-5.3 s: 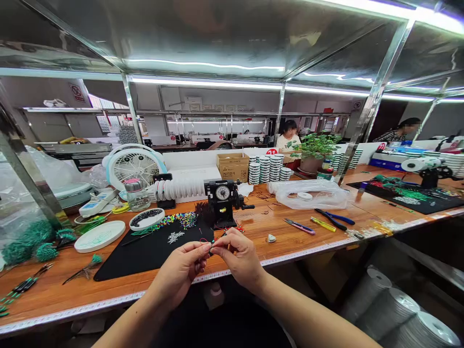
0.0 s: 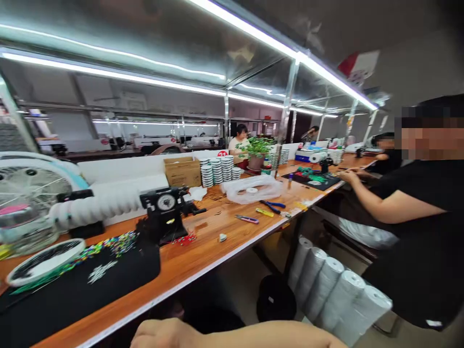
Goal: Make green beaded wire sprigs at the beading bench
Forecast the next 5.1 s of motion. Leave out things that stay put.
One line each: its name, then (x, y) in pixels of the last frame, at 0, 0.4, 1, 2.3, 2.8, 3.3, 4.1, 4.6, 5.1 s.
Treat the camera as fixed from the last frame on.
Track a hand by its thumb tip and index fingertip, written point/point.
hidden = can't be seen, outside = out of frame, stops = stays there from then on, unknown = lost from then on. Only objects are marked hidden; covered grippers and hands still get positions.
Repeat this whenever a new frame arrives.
blue-handled pliers: (273, 206) (273, 206) (273, 206) (273, 206) (273, 206) (264, 202) (134, 345) (141, 326) (134, 340)
thin dark beaded wire sprig: hidden (140, 310) (128, 294) (151, 336) hidden hidden outside (131, 329) (119, 323)

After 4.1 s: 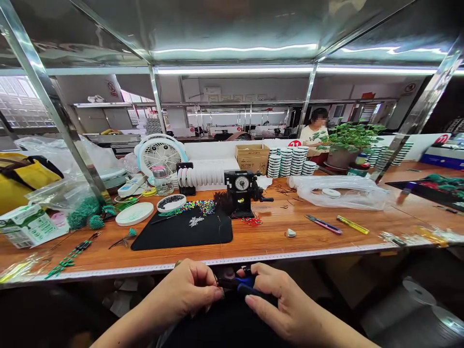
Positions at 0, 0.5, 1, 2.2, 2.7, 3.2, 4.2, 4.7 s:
blue-handled pliers: (241, 282) (245, 272) (239, 279) (244, 285) (332, 220) (399, 213) stops
purple thread snips: (324, 224) (324, 224) (324, 224) (324, 224) (324, 224) (324, 224) (303, 208) (301, 212)
thin dark beaded wire sprig: (219, 283) (223, 267) (215, 258) (215, 265) hidden hidden (293, 204) (299, 204)
left hand: (224, 293)/(212, 302) (224, 271)/(218, 284) (219, 262)/(222, 264) (215, 263)/(218, 257) unknown
right hand: (251, 303)/(246, 308) (250, 277)/(258, 296) (241, 291)/(251, 311) (245, 290)/(259, 307) (323, 235)/(328, 246) (332, 212)/(339, 212) (302, 206)/(297, 219) (301, 209)/(295, 219)

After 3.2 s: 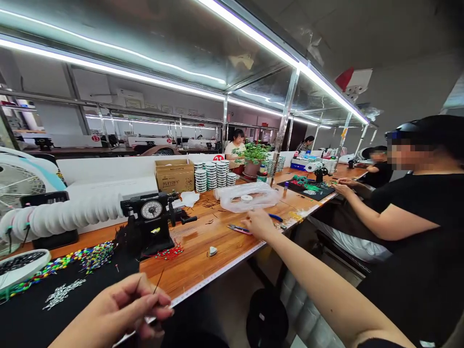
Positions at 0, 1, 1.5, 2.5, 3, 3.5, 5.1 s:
yellow lighter: (259, 224) (259, 224) (259, 224) (249, 214) (217, 221) stops
purple thread snips: (239, 229) (216, 228) (217, 231) (241, 221) stops
thin dark beaded wire sprig: hidden (206, 226) (212, 225) (217, 217) (212, 212) stops
right hand: (245, 220)/(250, 218) (215, 226)/(213, 240) (217, 228)/(213, 240) (243, 217)/(244, 214) (220, 206)/(213, 220) (219, 212)/(215, 221) (221, 210)/(215, 221)

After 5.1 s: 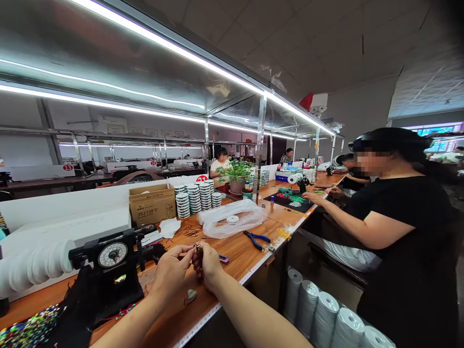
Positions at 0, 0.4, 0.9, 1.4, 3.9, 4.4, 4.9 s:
yellow lighter: (198, 256) (197, 256) (224, 239) (244, 254) stops
thin dark beaded wire sprig: (194, 246) (194, 248) (188, 259) (173, 299) hidden hidden outside
left hand: (195, 248)/(196, 250) (195, 249)/(196, 251) (191, 262)/(188, 267) (170, 300)/(169, 299) unknown
right hand: (202, 243)/(195, 257) (202, 243)/(196, 256) (217, 242)/(220, 242) (177, 305)/(175, 307) unknown

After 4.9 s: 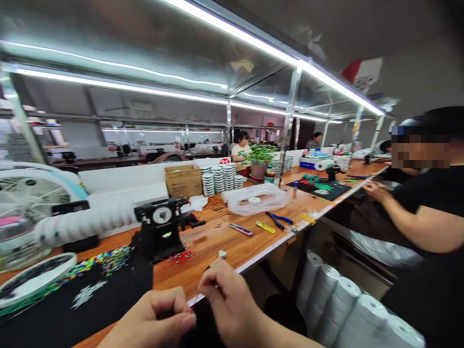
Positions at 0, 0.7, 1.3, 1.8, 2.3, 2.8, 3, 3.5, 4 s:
thin dark beaded wire sprig: (196, 297) (189, 302) (186, 306) outside outside outside outside (65, 279) (43, 219)
left hand: (195, 312)/(179, 331) (193, 311)/(184, 331) (188, 302)/(184, 322) outside outside outside outside (59, 280)/(53, 303) (50, 219)/(44, 230)
right hand: (207, 283)/(204, 291) (190, 308)/(185, 325) (188, 309)/(191, 312) outside (126, 294)/(123, 294) (120, 283)/(129, 273) (119, 279)/(121, 276) (77, 266)/(74, 274) (73, 216)/(70, 216)

